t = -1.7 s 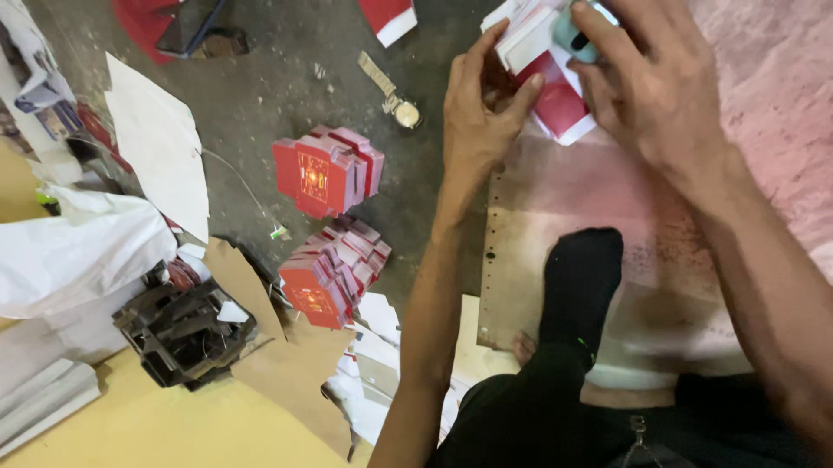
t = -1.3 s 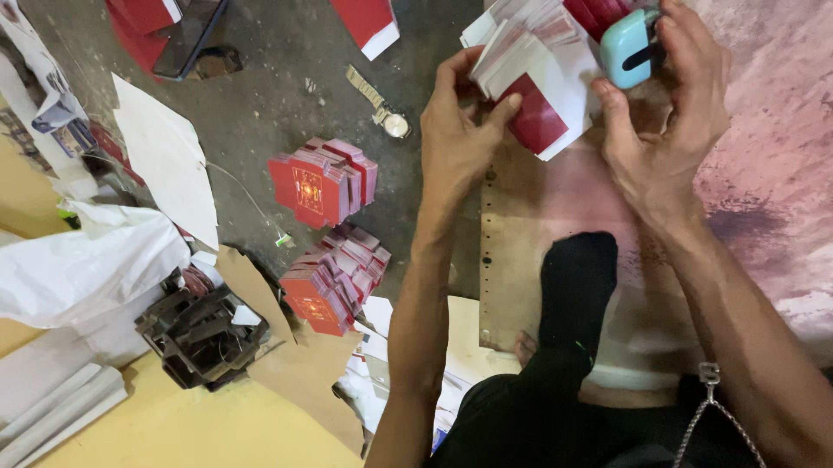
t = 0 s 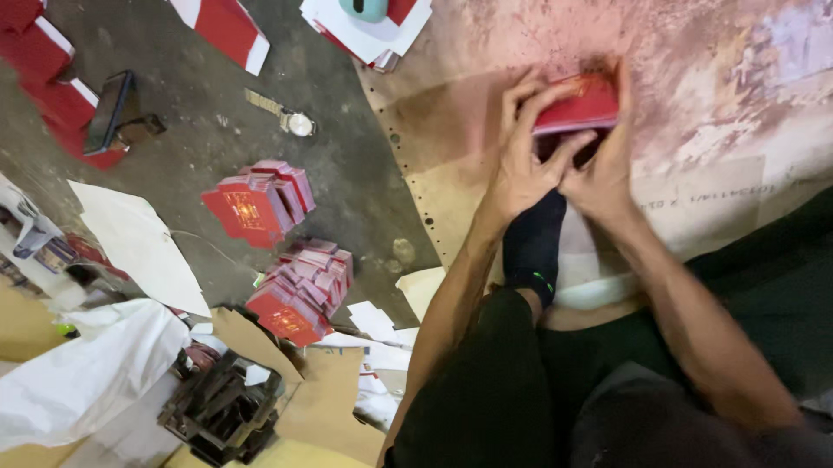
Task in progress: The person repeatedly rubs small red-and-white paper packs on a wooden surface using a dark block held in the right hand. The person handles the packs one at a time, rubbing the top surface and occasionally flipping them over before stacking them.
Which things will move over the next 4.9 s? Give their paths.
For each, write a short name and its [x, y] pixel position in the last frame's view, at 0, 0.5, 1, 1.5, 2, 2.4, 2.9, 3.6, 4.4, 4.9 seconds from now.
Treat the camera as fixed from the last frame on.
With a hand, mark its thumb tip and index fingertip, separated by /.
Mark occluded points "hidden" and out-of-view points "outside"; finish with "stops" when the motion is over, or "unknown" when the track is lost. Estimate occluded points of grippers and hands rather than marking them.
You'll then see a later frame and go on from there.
thick stack of red-and-white paper packs: [575, 104] [570, 116] [572, 131] [580, 125] [583, 119] [622, 114] [625, 120] [672, 84] [619, 101] [608, 78]
left hand: [576, 139]/[563, 91] [549, 148]/[542, 106] [554, 141]/[546, 113] [575, 144]/[571, 128] [591, 142]/[571, 110] [589, 145]/[573, 131] [588, 148]/[577, 138] [615, 125]/[614, 92] [583, 150]/[629, 122] [592, 158]/[624, 137]
right hand: [563, 132]/[638, 72] [565, 143]/[622, 86] [581, 138]/[587, 109] [619, 144]/[624, 131] [619, 129]/[628, 127] [623, 128]/[632, 120] [619, 141]/[636, 138] [648, 114]/[686, 91] [667, 115]/[706, 89] [653, 118]/[715, 57]

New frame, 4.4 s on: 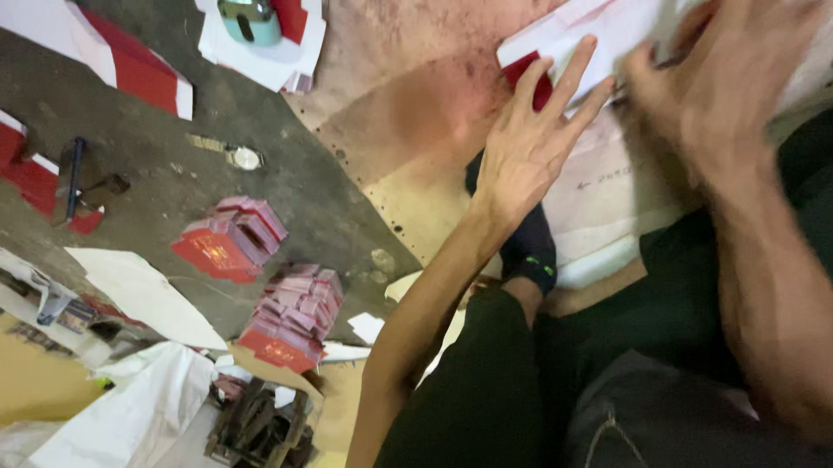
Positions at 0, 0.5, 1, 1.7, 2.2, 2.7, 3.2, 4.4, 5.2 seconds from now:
thick stack of red-and-white paper packs: [586, 45] [570, 20] [613, 27] [631, 24] [636, 14] [604, 18] [644, 5] [637, 6] [625, 13]
dark rubbing block with wooden knob: hidden hidden hidden hidden hidden [658, 28] [656, 66] [660, 79] [634, 71]
left hand: [556, 109]/[602, 68] [568, 116]/[599, 87] [587, 107]/[631, 26] [574, 106]/[615, 36] [597, 78]/[602, 36] [601, 95]/[560, 8] [597, 99]/outside [576, 114]/[565, 15] [550, 85]/[548, 1]
right hand: [649, 49]/[689, 10] [634, 55]/outside [677, 55]/outside [788, 39]/outside outside [666, 91]/[705, 33] [613, 72]/[660, 5] [638, 123]/[686, 52] [607, 74]/[638, 5]

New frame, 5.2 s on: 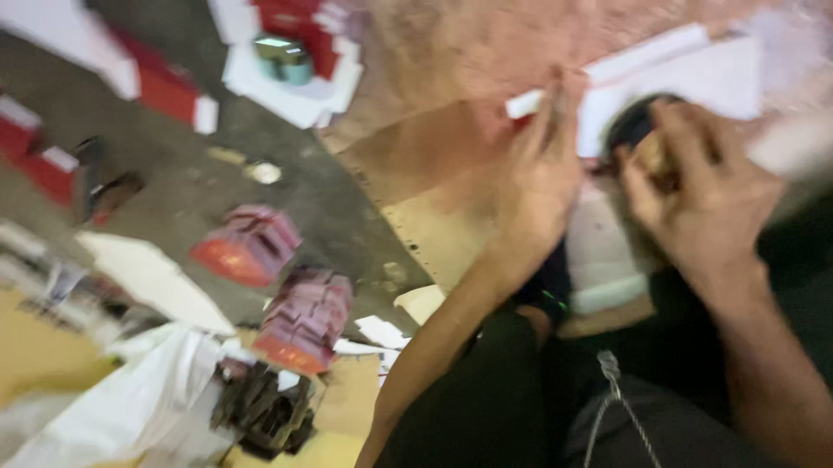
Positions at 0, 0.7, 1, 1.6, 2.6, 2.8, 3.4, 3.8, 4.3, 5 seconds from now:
thick stack of red-and-white paper packs: [644, 81] [608, 94] [646, 78] [616, 100] [624, 102] [593, 112] [657, 118] [652, 93] [658, 80] [688, 64]
dark rubbing block with wooden knob: [651, 140] [747, 55] [675, 154] [661, 115] [748, 124] [711, 101] hidden hidden hidden hidden
left hand: [566, 137]/[570, 66] [551, 174]/[626, 119] [570, 168]/[585, 92] [596, 156]/[587, 60] [577, 165]/[639, 121] [579, 172]/[623, 129] [588, 148]/[585, 109] [577, 123]/[594, 74] [450, 140]/[419, 105] [603, 62]/outside
right hand: [624, 139]/[658, 81] [727, 134]/[746, 95] [652, 191]/[697, 147] [630, 124]/[662, 82] [724, 154]/[784, 127] [683, 130]/[753, 83] [763, 138]/[825, 81] [649, 144]/[708, 54] [646, 147]/[704, 42] [686, 137]/[753, 93]

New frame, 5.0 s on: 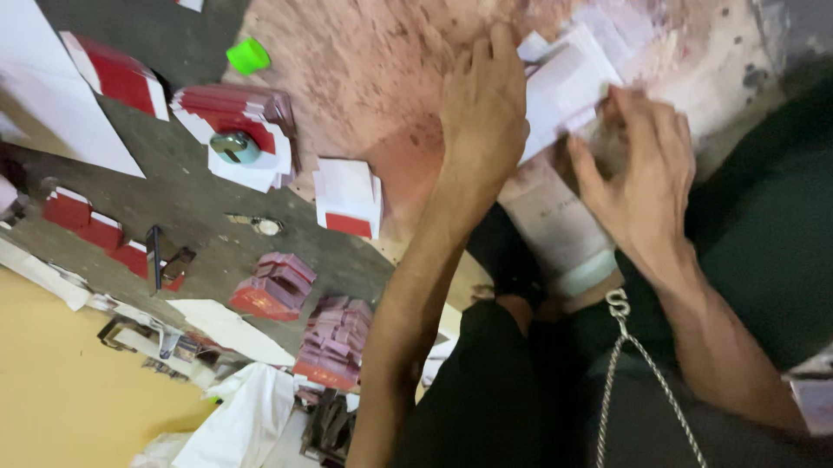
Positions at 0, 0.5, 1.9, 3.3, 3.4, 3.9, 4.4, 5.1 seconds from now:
thick stack of red-and-white paper packs: [560, 88] [564, 89] [458, 189] [463, 176] [457, 199] [445, 183] [449, 179] [468, 173]
left hand: [498, 100]/[505, 38] [516, 76]/[512, 54] [451, 233]/[431, 209] [435, 216]/[423, 200] [433, 214]/[419, 200] [446, 215]/[438, 204] [446, 216]/[437, 204] [456, 214]/[447, 196]
right hand: [578, 148]/[616, 103] [577, 145]/[604, 108] [477, 234]/[501, 187] [497, 199]/[487, 189] [485, 197]/[478, 182] [490, 199]/[486, 182] [496, 207]/[496, 189] [522, 190]/[520, 173]

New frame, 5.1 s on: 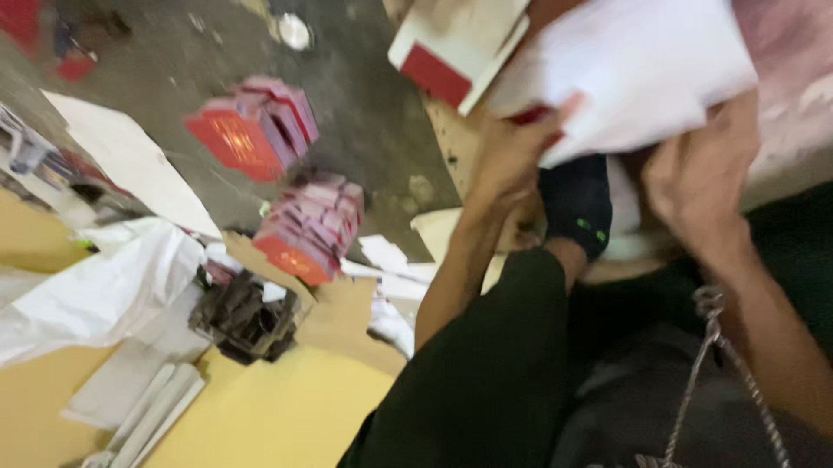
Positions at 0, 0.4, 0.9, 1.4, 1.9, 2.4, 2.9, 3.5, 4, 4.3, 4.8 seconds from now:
thick stack of red-and-white paper packs: [625, 72] [595, 79] [565, 72] [598, 68] [601, 78] [608, 72] [606, 64] [568, 63] [560, 52] [560, 51] [571, 57]
left hand: [575, 121]/[566, 96] [581, 118]/[562, 80] [567, 141]/[550, 115] [563, 118]/[551, 116] [555, 110]/[534, 86] [564, 106]/[545, 87] [570, 87]/[535, 57] [554, 79]/[531, 57] [547, 98]/[526, 72] [547, 96]/[532, 85] [528, 98]/[515, 82]
right hand: [682, 123]/[676, 104] [674, 121]/[679, 98] [652, 127]/[652, 100] [657, 141]/[657, 117] [653, 132]/[651, 112] [650, 119]/[658, 87] [653, 104]/[661, 74] [633, 89]/[643, 56] [630, 102]/[641, 77] [631, 132]/[633, 104] [620, 141]/[639, 117]

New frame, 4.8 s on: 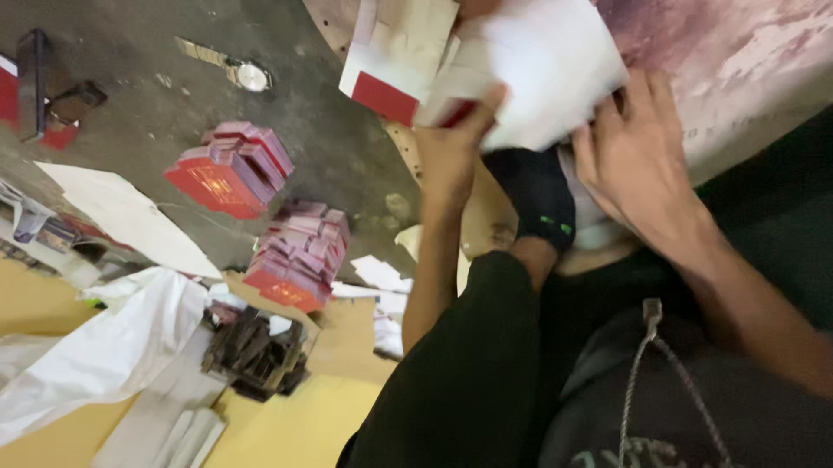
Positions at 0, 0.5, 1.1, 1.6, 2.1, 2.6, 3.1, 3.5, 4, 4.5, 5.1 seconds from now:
thick stack of red-and-white paper packs: [534, 75] [544, 96] [522, 79] [522, 67] [553, 71] [520, 79] [522, 101] [535, 101] [556, 108] [549, 129] [501, 115]
left hand: [498, 115]/[485, 101] [503, 118]/[479, 98] [516, 125]/[505, 131] [521, 122]/[499, 115] [538, 126]/[528, 128] [545, 136]/[500, 111] [500, 131]/[479, 124] [492, 110]/[474, 103] [520, 127]/[501, 117] [529, 133]/[503, 115] [500, 115]/[475, 88]
right hand: [586, 148]/[602, 125] [597, 157]/[607, 123] [594, 144]/[595, 121] [598, 145]/[601, 125] [617, 152]/[621, 126] [596, 155]/[599, 132] [590, 167]/[605, 131] [599, 138]/[584, 104] [595, 140]/[602, 117] [590, 158]/[599, 129] [595, 145]/[619, 107]

